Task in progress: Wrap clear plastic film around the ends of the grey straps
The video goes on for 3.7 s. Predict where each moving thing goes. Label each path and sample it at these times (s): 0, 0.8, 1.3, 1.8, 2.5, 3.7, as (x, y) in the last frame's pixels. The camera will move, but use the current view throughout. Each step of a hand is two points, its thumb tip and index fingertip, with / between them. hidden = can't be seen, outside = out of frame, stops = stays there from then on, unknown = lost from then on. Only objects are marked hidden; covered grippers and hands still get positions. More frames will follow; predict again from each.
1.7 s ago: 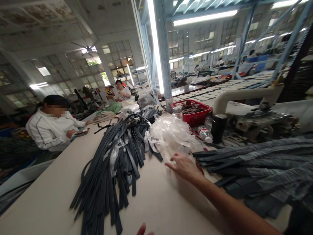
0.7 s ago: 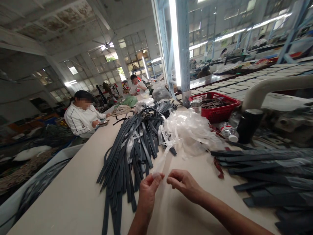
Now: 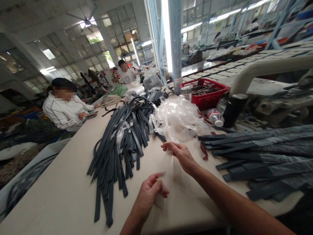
clear plastic film sleeve: (169, 173) (169, 182) (99, 216) outside outside (79, 234)
right hand: (169, 142)/(164, 145) (172, 139)/(171, 138) (161, 140)/(158, 139) (139, 147)/(133, 150) (119, 196)/(120, 201) (108, 208)/(98, 203)

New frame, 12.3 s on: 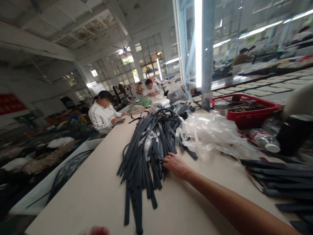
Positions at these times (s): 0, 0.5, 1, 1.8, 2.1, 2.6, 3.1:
clear plastic film sleeve: hidden (118, 220) (125, 214) (126, 216) (127, 215) (128, 229) hidden
right hand: (166, 167)/(165, 170) (157, 206)/(159, 213) (155, 206)/(156, 213) (157, 205)/(157, 211) (157, 205)/(158, 213) (157, 207)/(159, 214) unknown

